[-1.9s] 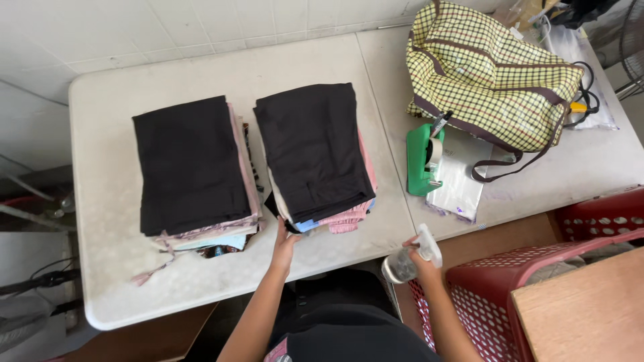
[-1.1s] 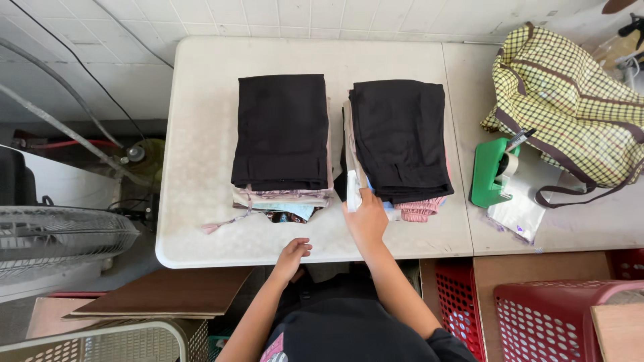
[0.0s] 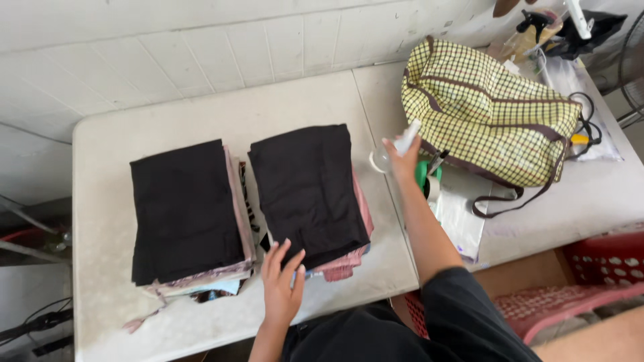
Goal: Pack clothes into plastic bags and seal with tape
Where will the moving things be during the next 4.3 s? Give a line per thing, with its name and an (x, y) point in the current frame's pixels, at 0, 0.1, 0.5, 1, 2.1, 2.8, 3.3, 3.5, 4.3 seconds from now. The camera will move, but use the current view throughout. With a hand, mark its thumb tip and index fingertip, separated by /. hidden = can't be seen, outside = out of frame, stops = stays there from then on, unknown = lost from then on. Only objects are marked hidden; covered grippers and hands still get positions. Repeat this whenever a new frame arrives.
clear spray bottle with white nozzle: (390, 153) (385, 141) (380, 122) stops
large clear plastic bag: hidden hidden hidden hidden (459, 216) (487, 251) (382, 287) (329, 281) (191, 306)
left hand: (300, 266)/(304, 251) (307, 267)/(309, 250) (307, 260)/(310, 248) (359, 264)/(367, 265) (442, 274)/(448, 250) (456, 280)/(460, 262) (343, 280)/(305, 215) (251, 264)/(246, 249) outside
right hand: (385, 140)/(407, 133) (380, 129)/(404, 122) (370, 128)/(398, 111) (470, 232)/(476, 220) (458, 233)/(479, 223) (475, 263)/(483, 262) (422, 245)/(415, 225) (384, 216)/(378, 188) (260, 219)/(230, 212)

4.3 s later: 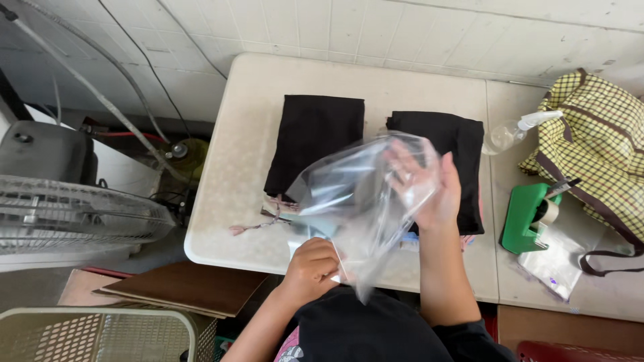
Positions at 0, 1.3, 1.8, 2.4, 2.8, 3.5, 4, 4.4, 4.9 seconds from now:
large clear plastic bag: (362, 206) (275, 242) (313, 207) (340, 209) (324, 211) (352, 173) (328, 77) (308, 108) (311, 130)
left hand: (342, 262)/(325, 275) (276, 251)/(268, 222) (264, 236)/(258, 202) (296, 231)/(287, 206) (280, 202)/(287, 173) (301, 206)/(314, 173) (258, 105)/(233, 73) (276, 153)/(269, 136) (278, 171)/(277, 164)
right hand: (448, 155)/(423, 141) (347, 227)/(336, 209) (378, 214)/(360, 185) (375, 220)/(395, 194) (353, 237)/(370, 203) (408, 201)/(386, 193) (429, 81)/(430, 89) (359, 158)/(359, 146) (356, 178)/(359, 169)

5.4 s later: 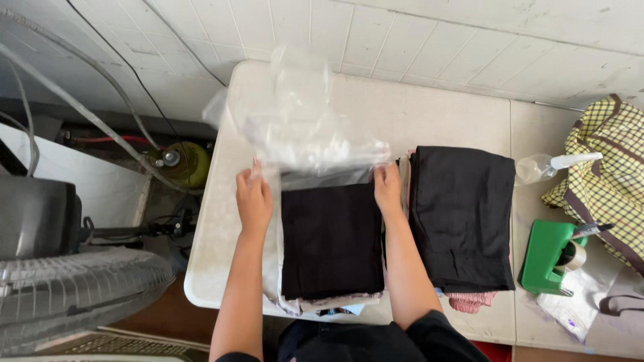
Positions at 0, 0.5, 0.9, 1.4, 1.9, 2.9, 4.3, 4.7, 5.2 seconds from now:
stack of folded clothes with pink tassel: (331, 233) (331, 233) (331, 233) (331, 233) (331, 233) (331, 233) (323, 211) (318, 211) (318, 217)
large clear plastic bag: (302, 126) (309, 120) (314, 124) (312, 130) (306, 126) (315, 139) (314, 146) (311, 150) (314, 169)
left hand: (262, 182)/(259, 163) (277, 160)/(268, 144) (277, 171)/(279, 172) (279, 184)/(280, 182) (279, 182)/(280, 183) (279, 198)/(281, 188) (270, 223)/(268, 217) (281, 221)/(275, 219) (273, 232)/(275, 230)
right hand: (379, 169)/(376, 164) (364, 163)/(368, 163) (371, 169)/(376, 161) (373, 186)/(374, 179) (370, 167)/(374, 173) (375, 178)/(381, 195) (374, 196)/(376, 199) (360, 209)/(369, 207) (357, 221)/(368, 233)

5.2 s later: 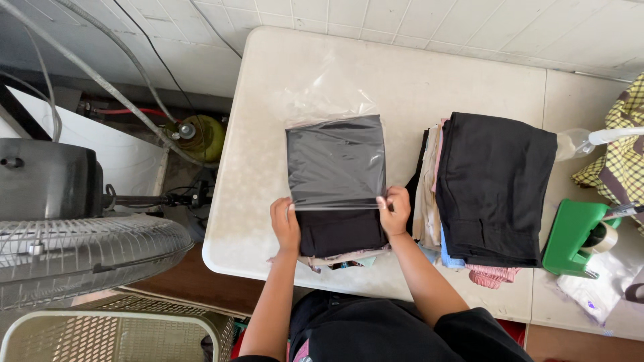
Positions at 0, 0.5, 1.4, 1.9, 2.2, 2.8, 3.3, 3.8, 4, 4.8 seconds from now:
stack of folded clothes with pink tassel: (338, 188) (336, 190) (342, 175) (334, 181) (334, 185) (339, 187) (337, 197) (340, 218) (343, 224) (345, 221)
large clear plastic bag: (333, 141) (330, 145) (338, 135) (330, 144) (331, 147) (337, 171) (334, 179) (337, 198) (340, 207) (345, 217)
left hand: (290, 205)/(292, 203) (290, 220)/(290, 209) (289, 200)/(285, 194) (278, 209)/(280, 207) (285, 220)/(289, 212) (307, 238)/(294, 238) (283, 175)/(282, 169) (290, 209)/(288, 199) (297, 231)/(294, 220) (300, 276)/(302, 262)
right hand: (376, 196)/(387, 208) (380, 200)/(380, 193) (384, 184)/(380, 188) (387, 202)/(389, 204) (380, 210)/(382, 210) (388, 220)/(392, 232) (375, 145)/(378, 145) (373, 184)/(379, 178) (377, 204)/(387, 194) (396, 264)/(399, 244)

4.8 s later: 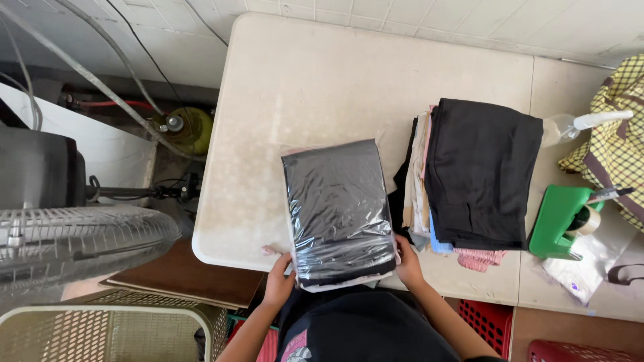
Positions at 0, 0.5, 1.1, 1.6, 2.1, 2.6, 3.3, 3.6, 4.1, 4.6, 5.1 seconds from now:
stack of folded clothes with pink tassel: (338, 213) (329, 190) (329, 183) (359, 202) (370, 199) (376, 216) (382, 228) (381, 241) (378, 237) (388, 241) (386, 237)
large clear plastic bag: (338, 209) (329, 185) (329, 178) (361, 202) (373, 197) (381, 213) (394, 216) (386, 227) (378, 229) (392, 234) (386, 230)
left hand: (294, 269)/(296, 254) (278, 240)/(275, 232) (286, 243)/(292, 241) (270, 228)/(294, 241) (275, 185)/(281, 200) (272, 236)/(286, 234) (273, 245)/(284, 214) (270, 246)/(285, 197) (261, 240)/(286, 190) (402, 245)/(395, 203) (366, 188)/(357, 192)
right hand: (389, 254)/(392, 235) (384, 230)/(385, 233) (383, 217)/(379, 216) (457, 179)/(453, 164) (482, 144)/(470, 130) (501, 170)/(468, 169) (305, 256)/(302, 258) (370, 197)/(365, 203) (466, 200)/(453, 163) (485, 172)/(487, 170) (504, 180)/(504, 178)

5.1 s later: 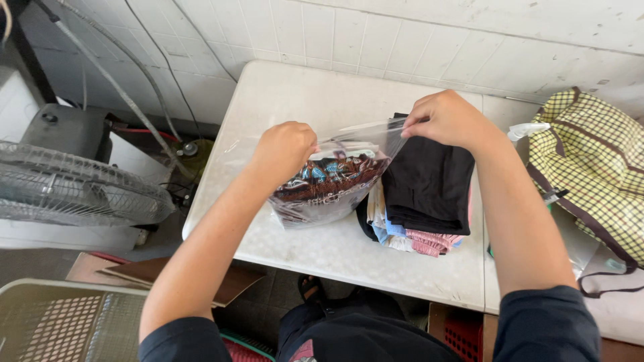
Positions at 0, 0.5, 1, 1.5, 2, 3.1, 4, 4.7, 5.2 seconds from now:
stack of folded clothes with pink tassel: (327, 183) (321, 180) (319, 173) (318, 168) (327, 167) (322, 173) (327, 167) (323, 168) (322, 170)
strip of clear tape: hidden hidden hidden hidden hidden (509, 239) (504, 250) (327, 194) hidden
left hand: (315, 147)/(308, 149) (320, 154)/(321, 156) (317, 192)/(322, 181) (313, 193)/(322, 187) (321, 194)/(329, 186) (322, 194)/(326, 193) (322, 192)/(328, 190) (317, 198)/(317, 193) (313, 203)/(318, 197)
right hand: (406, 133)/(406, 132) (318, 191)/(325, 168) (347, 197)/(340, 183) (384, 156)/(377, 154) (565, 200)/(597, 199) (512, 233)/(514, 243) (499, 264)/(505, 267) (331, 193)/(335, 196) (431, 215)/(432, 218)

